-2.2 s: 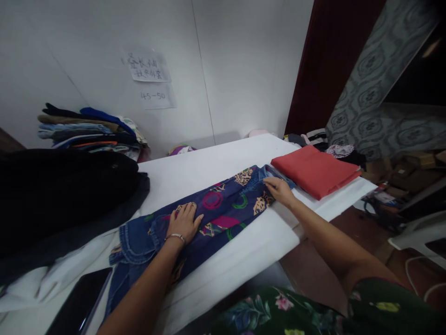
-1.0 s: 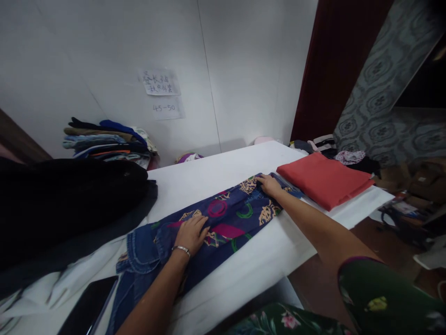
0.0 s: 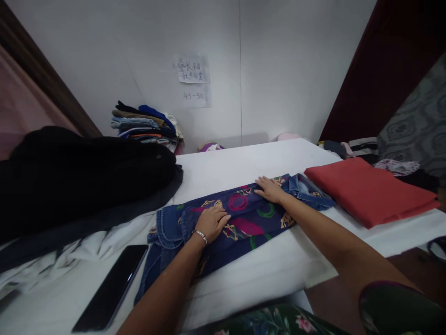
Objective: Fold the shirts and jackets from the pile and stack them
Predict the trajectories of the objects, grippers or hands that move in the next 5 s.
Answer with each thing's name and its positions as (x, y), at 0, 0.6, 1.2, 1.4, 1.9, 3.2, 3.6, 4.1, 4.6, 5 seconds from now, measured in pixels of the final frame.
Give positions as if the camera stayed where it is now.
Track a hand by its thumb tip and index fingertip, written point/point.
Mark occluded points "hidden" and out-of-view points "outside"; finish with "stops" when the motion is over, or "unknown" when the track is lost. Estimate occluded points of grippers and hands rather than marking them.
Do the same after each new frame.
blue patterned shirt with denim trim: (240, 218) (246, 222) (250, 219) stops
left hand: (228, 215)/(228, 216) (213, 212)/(209, 205) (194, 219)/(190, 214) (174, 220)/(169, 216) (173, 220)/(163, 222) (189, 207)/(190, 202) (191, 223)/(190, 215) (163, 268)/(151, 266) (162, 265)/(150, 262) (157, 266)/(147, 266)
right hand: (256, 189)/(255, 181) (258, 195)/(255, 187) (258, 198)/(255, 192) (258, 198)/(255, 192) (258, 197)/(255, 191) (258, 197)/(255, 192) (259, 197)/(256, 192) (261, 197)/(258, 194) stops

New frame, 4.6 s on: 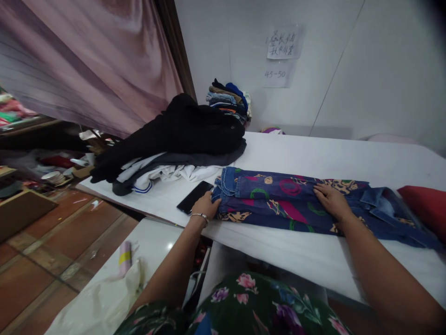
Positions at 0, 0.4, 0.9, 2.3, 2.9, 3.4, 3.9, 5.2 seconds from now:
blue patterned shirt with denim trim: (295, 203) (294, 203) (289, 201) (294, 203) (292, 203) (286, 200) stops
left hand: (219, 199)/(212, 194) (217, 198)/(210, 195) (244, 200)/(242, 187) unknown
right hand: (315, 190)/(310, 188) (314, 190)/(310, 188) (313, 190)/(309, 187) (283, 202)/(282, 190) (275, 197)/(275, 182) (264, 205)/(264, 190) (315, 195)/(316, 186) (326, 192)/(320, 189)

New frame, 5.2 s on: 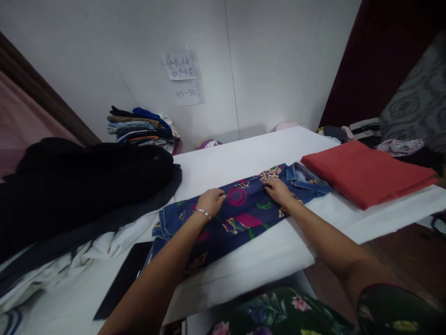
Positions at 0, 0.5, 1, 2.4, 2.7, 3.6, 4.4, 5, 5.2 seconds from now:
left hand: (225, 195)/(226, 194) (254, 179)/(252, 181) (253, 175)/(253, 177) (250, 177)/(251, 178) (251, 179)/(250, 180) (261, 174)/(258, 178) (267, 191)/(265, 183) (268, 191)/(266, 183) unknown
right hand: (267, 186)/(262, 185) (271, 187)/(266, 186) (272, 182)/(265, 175) (264, 185)/(260, 187) (266, 190)/(262, 192) (272, 182)/(267, 185) (273, 181)/(267, 179) (269, 180)/(272, 173) (271, 175)/(271, 169)

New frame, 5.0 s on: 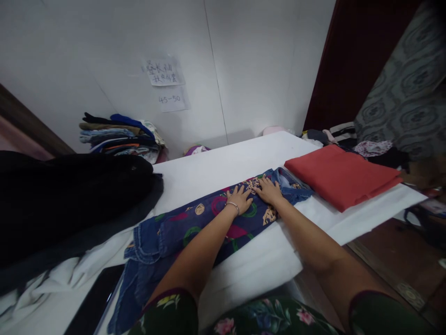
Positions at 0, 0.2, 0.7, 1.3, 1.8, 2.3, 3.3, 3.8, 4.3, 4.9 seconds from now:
right hand: (254, 187)/(258, 180) (256, 182)/(256, 176) (268, 173)/(266, 171) (253, 177)/(252, 172) (249, 189)/(248, 182) (250, 193)/(248, 184) (254, 202)/(249, 199) (254, 202)/(247, 201) stops

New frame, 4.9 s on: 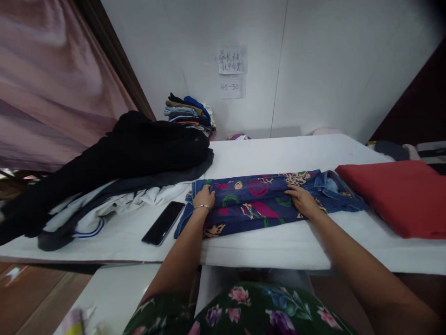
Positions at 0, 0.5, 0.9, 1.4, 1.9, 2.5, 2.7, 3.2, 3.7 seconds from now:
left hand: (212, 191)/(209, 187) (232, 191)/(227, 183) (232, 192)/(226, 184) (231, 181)/(228, 181) (240, 178)/(239, 179) (231, 178)/(224, 180) (217, 180)/(213, 181) (189, 191)/(185, 189) (191, 215)/(184, 215)
right hand: (292, 194)/(283, 193) (292, 195)/(283, 193) (271, 181)/(269, 175) unknown

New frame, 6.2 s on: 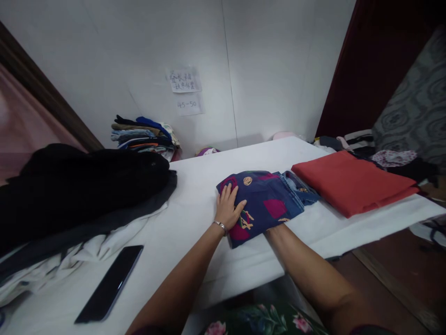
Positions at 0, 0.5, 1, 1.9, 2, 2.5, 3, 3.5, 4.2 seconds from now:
blue patterned shirt with denim trim: (259, 205) (275, 199) (275, 197) (271, 202) (272, 202) (271, 201) (270, 199) (228, 213) (232, 212)
left hand: (244, 200)/(238, 186) (277, 201)/(269, 186) (280, 206)/(272, 191) (280, 204)/(272, 191) (271, 193)/(263, 186) (242, 184)/(233, 182) (251, 190)/(248, 188) (196, 204)/(191, 207) (210, 199)/(203, 199)

